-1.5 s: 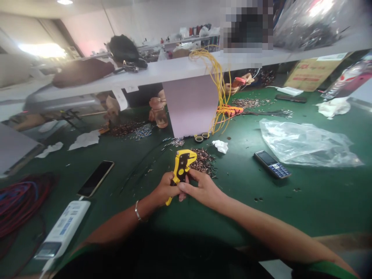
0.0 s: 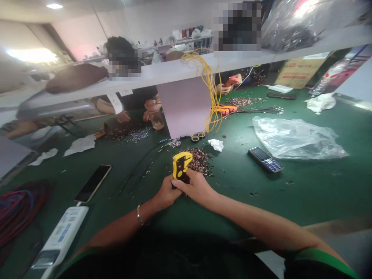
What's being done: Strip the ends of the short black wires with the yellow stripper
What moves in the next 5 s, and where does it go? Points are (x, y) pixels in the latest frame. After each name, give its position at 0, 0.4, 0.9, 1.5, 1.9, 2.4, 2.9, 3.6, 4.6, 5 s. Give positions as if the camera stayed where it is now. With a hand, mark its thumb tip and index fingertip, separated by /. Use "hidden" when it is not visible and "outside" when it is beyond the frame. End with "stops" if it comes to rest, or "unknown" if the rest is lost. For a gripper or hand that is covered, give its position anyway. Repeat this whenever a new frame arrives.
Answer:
yellow and black wire stripper: (180, 168) (180, 168) (181, 168) (176, 162) (177, 163) (173, 160) (179, 167) (188, 175) stops
left hand: (187, 188)/(185, 185) (190, 189)/(186, 186) (188, 191)/(185, 187) (185, 181)/(184, 175) (186, 181)/(185, 175) (182, 182)/(183, 175) (183, 192)/(189, 181) (182, 187)/(186, 172) (186, 186)/(184, 183) (185, 185)/(182, 185)
right hand: (174, 182)/(180, 185) (206, 158)/(204, 145) (203, 164)/(200, 164) (201, 171)/(199, 171) (192, 184)/(189, 185) (200, 176)/(201, 179) (203, 173)/(202, 176) (198, 178)/(198, 181) (196, 182)/(197, 185) (197, 181)/(197, 183)

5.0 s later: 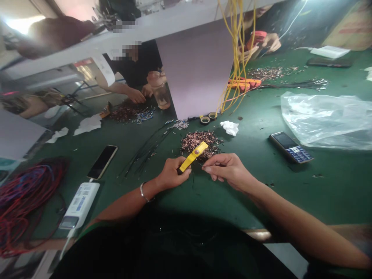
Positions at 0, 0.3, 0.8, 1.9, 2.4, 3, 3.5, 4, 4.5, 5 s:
yellow and black wire stripper: (192, 157) (184, 150) (185, 154) (185, 155) (185, 156) (185, 156) (184, 152) (178, 146) (179, 147) (183, 149)
short black wire: (203, 168) (211, 156) (210, 155) (210, 155) (210, 155) (210, 155) (210, 154) (206, 159) (199, 172) hidden
left hand: (189, 171)/(185, 170) (185, 175)/(190, 168) (179, 182)/(192, 175) (180, 182)/(191, 177) (182, 183)/(191, 177) (185, 181)/(189, 178) (187, 176)/(187, 173) (185, 170)/(189, 162) (189, 169)/(188, 162) (183, 174)/(193, 163)
right hand: (202, 168)/(202, 170) (210, 157)/(210, 158) (213, 157)/(214, 157) (213, 156)/(214, 158) (212, 157)/(213, 159) (214, 156)/(214, 157) (213, 155)/(212, 155) (208, 160)/(209, 160) (199, 173)/(199, 175) (211, 157)/(212, 159)

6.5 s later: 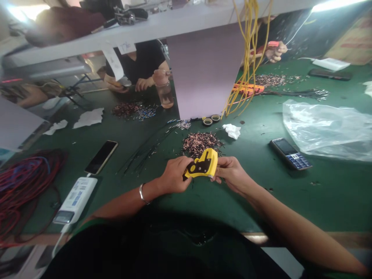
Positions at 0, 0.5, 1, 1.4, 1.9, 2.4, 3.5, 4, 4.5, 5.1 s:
yellow and black wire stripper: (199, 167) (199, 165) (190, 152) (192, 155) (192, 157) (192, 157) (183, 145) (184, 147) (184, 148) (186, 149)
short black wire: hidden (212, 173) (211, 157) (216, 155) (216, 158) (215, 157) (209, 163) (201, 174) hidden hidden
left hand: (189, 174)/(195, 164) (189, 175)/(192, 170) (189, 178)/(194, 171) (185, 182)/(197, 177) (186, 183)/(196, 179) (190, 182)/(193, 180) (189, 168)/(191, 160) (192, 169)/(192, 161) (192, 171)/(191, 163) (187, 174)/(195, 165)
right hand: (207, 171)/(208, 173) (206, 172)/(208, 172) (213, 160)/(211, 160) (216, 156)/(217, 159) (216, 158)/(217, 161) (217, 158)/(216, 162) (210, 164)/(210, 165) (201, 174)/(201, 177) (203, 173)/(204, 176) (221, 155)/(221, 157)

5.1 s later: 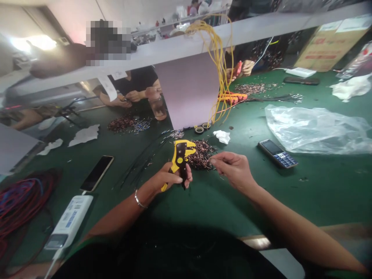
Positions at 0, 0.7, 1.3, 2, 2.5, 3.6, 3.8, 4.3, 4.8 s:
yellow and black wire stripper: (180, 158) (181, 160) (189, 165) (194, 175) (193, 173) (188, 164) (182, 161) (186, 166) (185, 167)
short black wire: (210, 160) (208, 166) (201, 169) hidden hidden (199, 174) (203, 166) (207, 163) (206, 164)
left hand: (182, 182)/(189, 173) (181, 187)/(192, 175) (189, 183)/(192, 174) (185, 183)/(190, 169) (184, 182)/(189, 169) (186, 180)/(186, 176) (182, 186)/(190, 178) (180, 191)/(191, 185) (183, 190)/(189, 188)
right hand: (212, 161)/(212, 163) (207, 167)/(208, 171) (201, 170)/(202, 173) (201, 177)/(202, 180) (199, 177)/(201, 180) (199, 175)/(200, 176) (204, 168)/(205, 169) (207, 165)/(207, 167) (208, 165)/(208, 167)

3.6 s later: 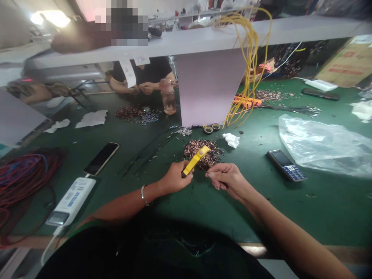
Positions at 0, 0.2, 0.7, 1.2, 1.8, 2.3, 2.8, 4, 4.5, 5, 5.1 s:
yellow and black wire stripper: (195, 161) (191, 158) (194, 163) (193, 164) (193, 165) (190, 157) (190, 154) (185, 153) (198, 162) (202, 171) (202, 170)
short black wire: (207, 174) (212, 166) (217, 163) (216, 164) (218, 163) (217, 162) (215, 165) (221, 162) (212, 167) (211, 171) (211, 171)
left hand: (191, 177)/(191, 173) (189, 183)/(196, 176) (186, 188)/(197, 183) (189, 187)/(195, 185) (192, 189)/(195, 186) (188, 182)/(196, 176) (184, 178)/(197, 169) (187, 178)/(196, 166) (196, 182)/(199, 172) (192, 181)/(200, 166) (191, 181)/(199, 166)
right hand: (207, 174)/(207, 176) (214, 168)/(213, 169) (217, 165)/(216, 167) (217, 165)/(217, 168) (218, 165)/(218, 167) (218, 162)/(217, 165) (216, 164)/(213, 165) (223, 161)/(221, 166) (214, 170)/(210, 172) (210, 174)/(211, 178) (210, 173)/(211, 177)

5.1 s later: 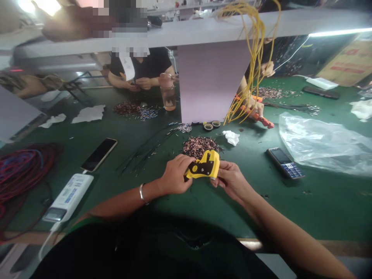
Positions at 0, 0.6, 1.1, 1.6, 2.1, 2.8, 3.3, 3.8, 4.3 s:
yellow and black wire stripper: (201, 167) (198, 164) (198, 164) (195, 158) (192, 154) (193, 154) (191, 152) (190, 153) (192, 155)
short black wire: (211, 169) (211, 174) (209, 173) (206, 170) (209, 159) (208, 162) (205, 167) (202, 169) (200, 169)
left hand: (190, 178)/(198, 163) (190, 175)/(196, 165) (188, 174)/(193, 167) (191, 172)/(191, 169) (188, 176)/(199, 162) (195, 179)/(201, 168) (189, 178)/(198, 163) (189, 180)/(200, 163) (190, 178)/(194, 168)
right hand: (210, 170)/(210, 174) (208, 171)/(212, 176) (208, 171)/(211, 176) (207, 169)/(206, 172) (211, 160)/(209, 161) (209, 163)/(208, 165) (206, 167)/(207, 168) (204, 171)/(205, 172) (203, 170)/(204, 171)

